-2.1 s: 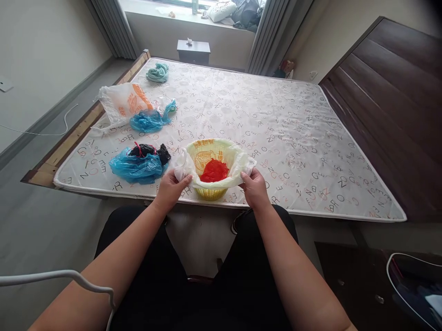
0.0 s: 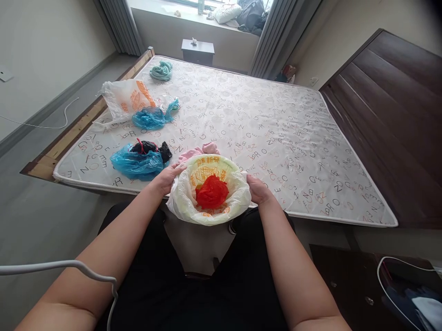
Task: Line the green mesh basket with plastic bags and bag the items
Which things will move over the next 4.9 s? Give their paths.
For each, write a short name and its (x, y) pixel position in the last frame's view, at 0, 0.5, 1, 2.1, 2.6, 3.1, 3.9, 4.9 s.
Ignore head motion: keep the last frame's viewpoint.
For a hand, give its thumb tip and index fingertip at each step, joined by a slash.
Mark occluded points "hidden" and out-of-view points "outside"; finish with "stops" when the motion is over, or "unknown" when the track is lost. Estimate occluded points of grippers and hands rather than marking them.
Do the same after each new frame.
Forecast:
green mesh basket: (210, 188) (209, 196) (206, 200) (208, 198) (218, 172) (222, 168) (222, 168) (227, 167)
white plastic bag with red contents: (210, 190) (209, 200) (206, 205) (209, 199) (211, 182) (217, 179) (220, 172) (227, 177)
left hand: (189, 167)/(188, 165) (195, 173)/(195, 166) (193, 169)/(195, 167) (179, 158)/(178, 159) (177, 166)/(174, 160) (181, 176)/(181, 154) (177, 155)/(174, 161) (202, 183)/(205, 165)
right hand: (237, 175)/(238, 176) (233, 178)/(231, 181) (233, 182)/(238, 185) (231, 180)/(232, 180) (243, 167)/(246, 165) (256, 163)/(255, 162) (268, 163)/(270, 166) unknown

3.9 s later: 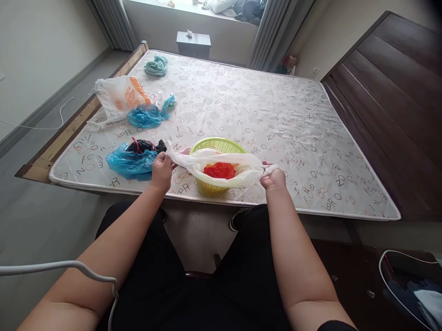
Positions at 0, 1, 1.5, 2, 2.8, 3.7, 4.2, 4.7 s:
white plastic bag with red contents: (218, 170) (225, 175) (229, 179) (215, 181) (217, 182) (217, 184) (210, 185) (206, 180)
left hand: (172, 153)/(170, 160) (199, 182)/(202, 163) (199, 186)/(196, 184) (188, 167)/(181, 170) (208, 180)/(211, 158) (213, 182)/(219, 185) (208, 168)/(205, 175) (200, 162)/(203, 170)

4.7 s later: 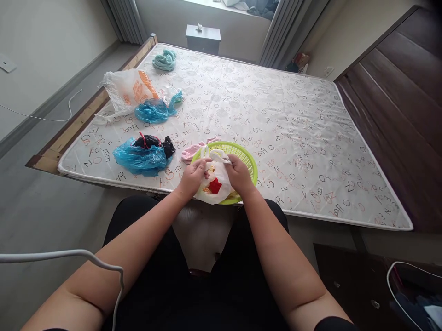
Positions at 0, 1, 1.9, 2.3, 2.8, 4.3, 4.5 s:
white plastic bag with red contents: (213, 179) (219, 187) (215, 187) (216, 189) (219, 186) (235, 164) (232, 165)
left hand: (208, 161)/(210, 168) (222, 175)/(220, 180) (219, 173)/(215, 170) (220, 181)/(223, 180) (216, 177)/(223, 175) (198, 165)/(201, 170) (198, 160)/(199, 162)

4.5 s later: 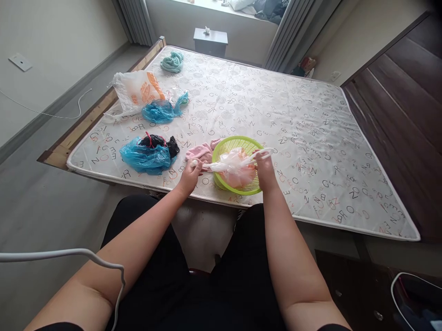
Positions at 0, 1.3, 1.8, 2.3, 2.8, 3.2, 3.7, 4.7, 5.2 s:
white plastic bag with red contents: (235, 167) hidden (171, 166) stops
left hand: (202, 161)/(203, 163) (213, 178)/(217, 166) (205, 178)/(204, 172) (209, 181)/(209, 178) (208, 201)/(209, 195) (211, 204)/(211, 199) stops

